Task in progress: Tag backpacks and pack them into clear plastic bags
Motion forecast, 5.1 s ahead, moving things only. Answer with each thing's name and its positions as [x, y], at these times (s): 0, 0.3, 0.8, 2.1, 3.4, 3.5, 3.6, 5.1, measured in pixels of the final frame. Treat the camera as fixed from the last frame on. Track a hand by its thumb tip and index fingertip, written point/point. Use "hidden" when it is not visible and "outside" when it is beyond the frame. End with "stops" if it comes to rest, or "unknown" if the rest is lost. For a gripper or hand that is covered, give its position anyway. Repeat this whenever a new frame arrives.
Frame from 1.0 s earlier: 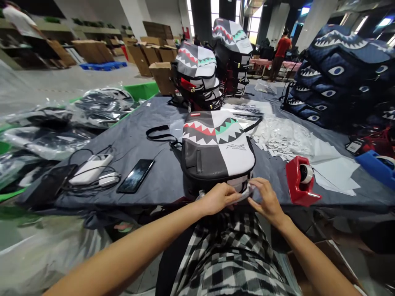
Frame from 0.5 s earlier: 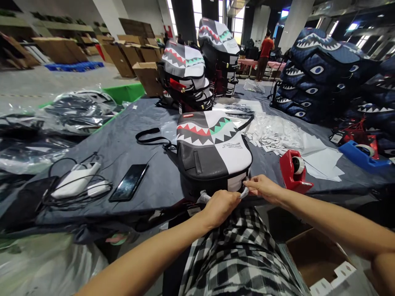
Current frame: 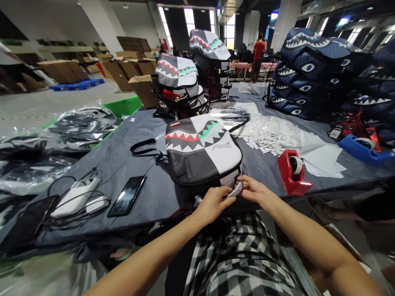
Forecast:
black and white shark-mouth backpack: [204, 156] [205, 156] [205, 156] [210, 157] [210, 155] [209, 155] [209, 155] [210, 169]
left hand: [235, 198]/[237, 198] [237, 196]/[238, 200] [238, 196]/[238, 194] [243, 216]/[235, 194] [234, 197]/[238, 189] [235, 197]/[236, 186] [235, 198]/[238, 191] unknown

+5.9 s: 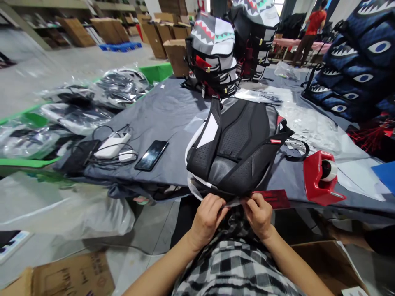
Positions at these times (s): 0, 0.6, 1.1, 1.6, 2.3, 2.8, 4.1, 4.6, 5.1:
black and white shark-mouth backpack: [235, 148] [235, 148] [236, 149] [235, 143] [232, 134] [227, 136] stops
red and black hang tags: [273, 199] [271, 200] [273, 202] [265, 215] [242, 206] [253, 202] [231, 197] stops
small translucent plastic sleeve: hidden hidden hidden hidden hidden hidden hidden [307, 235] [270, 222]
left hand: [225, 205]/[227, 206] [222, 199]/[222, 206] [224, 219]/[232, 209] [228, 193]/[228, 195] [220, 179]/[220, 182] [219, 192]/[222, 185] unknown
right hand: [245, 200]/[243, 202] [237, 208]/[233, 199] [238, 205]/[232, 200] [239, 192]/[232, 190] [245, 180]/[242, 176] [245, 192]/[246, 193] [378, 175]/[373, 184] [281, 209]/[284, 212] [265, 195]/[261, 203]

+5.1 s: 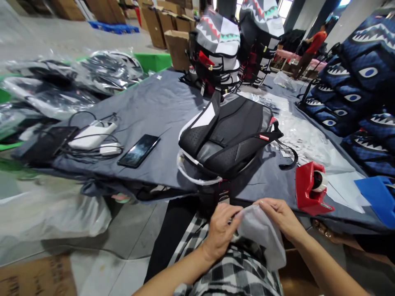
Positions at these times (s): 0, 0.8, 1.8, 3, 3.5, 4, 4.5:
red and black hang tags: [223, 197] [190, 218] [224, 204] [234, 233] [243, 212] [241, 212] [236, 213]
small translucent plastic sleeve: [262, 232] [257, 216] [268, 235] [252, 229] [242, 219] [243, 217] [243, 212]
left hand: [238, 213]/[241, 210] [222, 206]/[228, 211] [246, 219]/[237, 220] [233, 204]/[233, 198] [218, 199]/[219, 193] [222, 185]/[224, 184] [225, 177]/[224, 180]
right hand: [260, 204]/[254, 211] [236, 188]/[249, 195] [252, 207]/[266, 214] [232, 178]/[239, 185] [229, 184]/[229, 184] [229, 183]/[230, 184] [237, 176]/[240, 180]

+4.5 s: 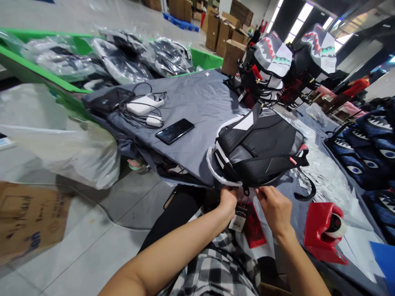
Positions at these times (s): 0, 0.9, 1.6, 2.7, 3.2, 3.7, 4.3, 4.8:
red and black hang tags: [247, 224] [237, 221] hidden [250, 229] [249, 231] [253, 231] stops
small translucent plastic sleeve: [254, 226] [240, 224] [245, 235] [252, 231] [252, 230] [256, 230] stops
left hand: [245, 184]/[241, 187] [241, 190]/[239, 189] [243, 189]/[238, 192] [250, 197]/[247, 195] [253, 198]/[246, 195] [255, 200]/[245, 196] [255, 198]/[249, 197] [256, 198]/[250, 196]
right hand: [260, 188]/[259, 193] [244, 194]/[243, 192] [248, 188]/[246, 195] [249, 189]/[246, 193] [355, 252]/[346, 256] [352, 258]/[344, 265] [332, 256]/[326, 266] [334, 258]/[326, 266]

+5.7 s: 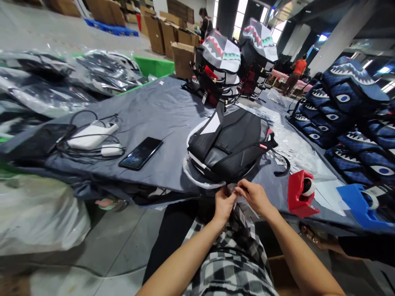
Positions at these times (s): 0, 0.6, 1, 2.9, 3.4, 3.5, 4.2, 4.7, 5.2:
black and white shark-mouth backpack: [227, 146] [227, 146] [227, 146] [246, 167] [227, 169] [228, 168] [230, 159] [231, 161] [234, 164]
left hand: [240, 188]/[235, 189] [232, 186]/[234, 186] [233, 186]/[233, 188] [216, 108]/[211, 108] [190, 114]/[186, 121] [186, 117]/[184, 123] [196, 92]/[192, 101] [228, 115]/[220, 118] [260, 140]/[261, 136]
right hand: [236, 189]/[237, 191] [237, 188]/[236, 190] [236, 189]/[231, 188] [274, 164]/[270, 167] [188, 129]/[187, 127] [187, 127]/[191, 133] [196, 113]/[191, 106] [230, 191]/[233, 188] [269, 128]/[268, 137]

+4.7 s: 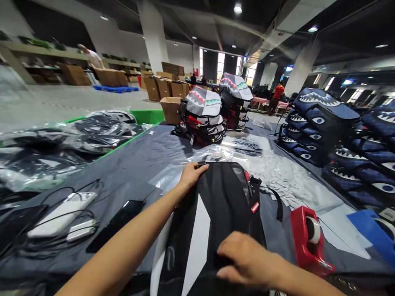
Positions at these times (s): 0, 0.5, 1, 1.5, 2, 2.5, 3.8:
black and white shark-mouth backpack: [213, 230] [220, 225] [218, 227] [220, 233] [214, 234] [215, 222] [220, 235]
left hand: [209, 165]/[202, 170] [249, 180]/[249, 176] [247, 182]/[249, 182] [259, 182]/[260, 183] [245, 226]/[242, 229] [210, 173]/[206, 162] [228, 192]/[223, 180]
right hand: [217, 276]/[221, 265] [255, 167]/[257, 174] [252, 191]/[259, 194] [259, 181]/[266, 179] [224, 172]/[229, 168] stops

